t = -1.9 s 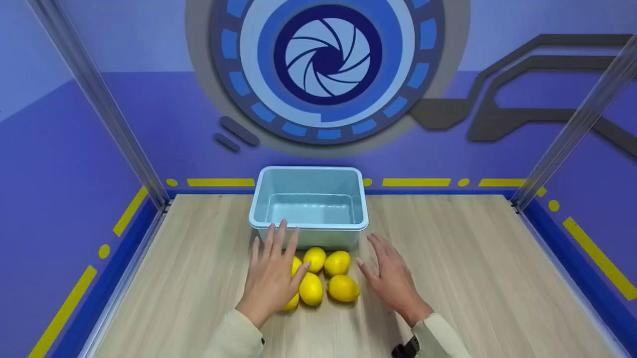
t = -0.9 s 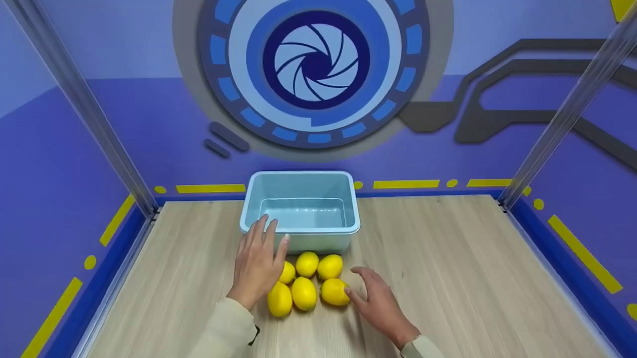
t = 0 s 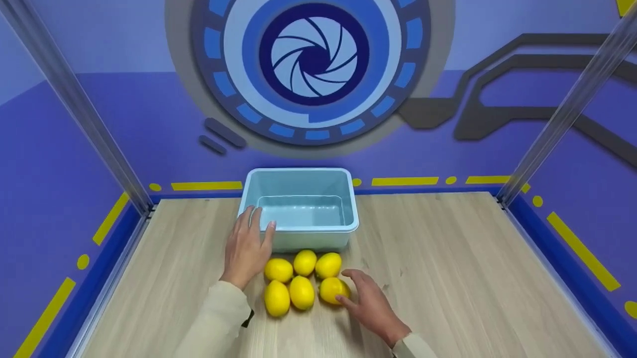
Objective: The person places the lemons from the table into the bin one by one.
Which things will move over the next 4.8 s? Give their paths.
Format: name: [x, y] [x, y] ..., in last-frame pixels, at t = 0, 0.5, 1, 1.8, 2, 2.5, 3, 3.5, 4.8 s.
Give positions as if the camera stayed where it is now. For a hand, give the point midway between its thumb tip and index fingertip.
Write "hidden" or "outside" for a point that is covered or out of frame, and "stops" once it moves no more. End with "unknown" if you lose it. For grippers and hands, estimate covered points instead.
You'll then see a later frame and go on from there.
left hand: [272, 219] [267, 216] [259, 215] [249, 204] [248, 202] [251, 204] [253, 208] [254, 211] [258, 219]
right hand: [342, 287] [341, 289] [338, 290] [335, 291] [337, 291] [337, 291] [335, 291] [335, 295] [340, 301]

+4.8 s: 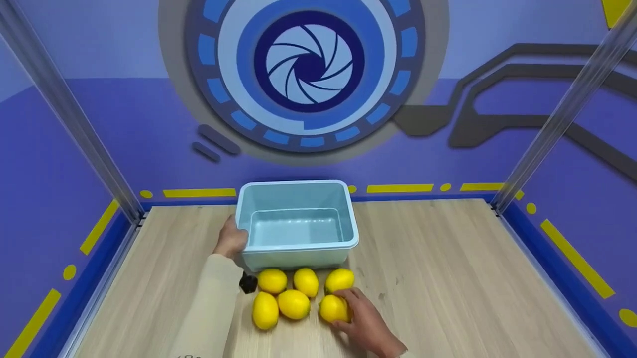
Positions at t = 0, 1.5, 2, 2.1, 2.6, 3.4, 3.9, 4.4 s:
yellow lemon: [334, 309] [337, 314] [338, 313] [339, 313] [339, 310] [340, 305] [341, 300] [336, 292]
right hand: [335, 311] [338, 315] [338, 313] [339, 313] [339, 309] [340, 304] [341, 299] [335, 292]

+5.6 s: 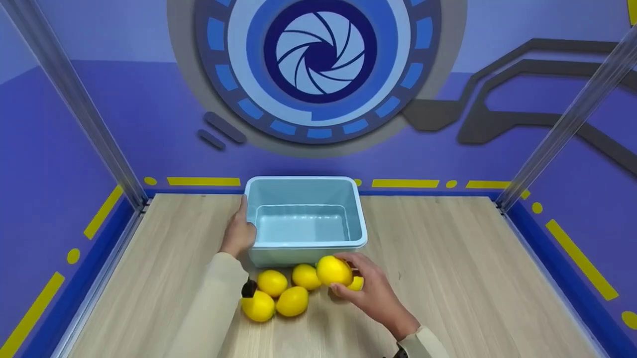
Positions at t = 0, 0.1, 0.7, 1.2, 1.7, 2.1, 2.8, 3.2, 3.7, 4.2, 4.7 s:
yellow lemon: [334, 271] [335, 269] [338, 255] [335, 243] [333, 238] [329, 233] [324, 228] [323, 226] [324, 224] [320, 224] [318, 223]
right hand: [335, 273] [335, 270] [339, 258] [340, 247] [338, 241] [335, 238] [328, 235] [327, 232] [326, 229] stops

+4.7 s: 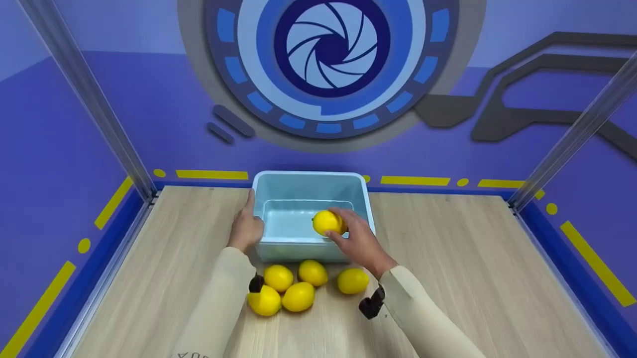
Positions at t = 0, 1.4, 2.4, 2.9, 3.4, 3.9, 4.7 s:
yellow lemon: [327, 223] [324, 226] [312, 226] [282, 217] stops
right hand: [331, 224] [325, 229] [319, 232] [322, 237] [324, 233] [328, 229] [335, 241]

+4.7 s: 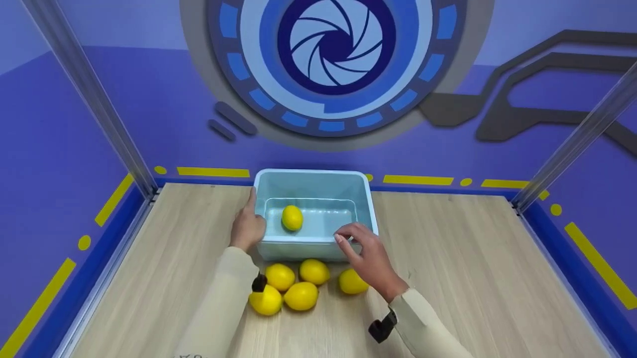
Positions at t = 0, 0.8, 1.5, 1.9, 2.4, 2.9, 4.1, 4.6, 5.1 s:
right hand: [337, 241] [337, 257] [336, 270] [339, 277] [342, 285] [344, 287] [344, 292] [342, 291] [338, 289]

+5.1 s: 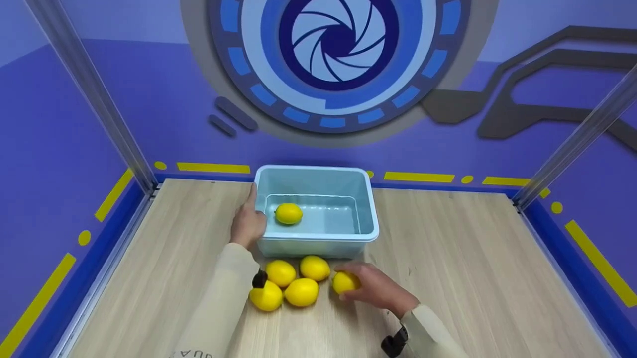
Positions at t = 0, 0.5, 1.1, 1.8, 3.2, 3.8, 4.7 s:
yellow lemon: [346, 283] [344, 283] [341, 282] [336, 279] [337, 257] [335, 247] [332, 233]
right hand: [339, 286] [335, 286] [333, 285] [328, 283] [327, 261] [328, 250] [325, 234]

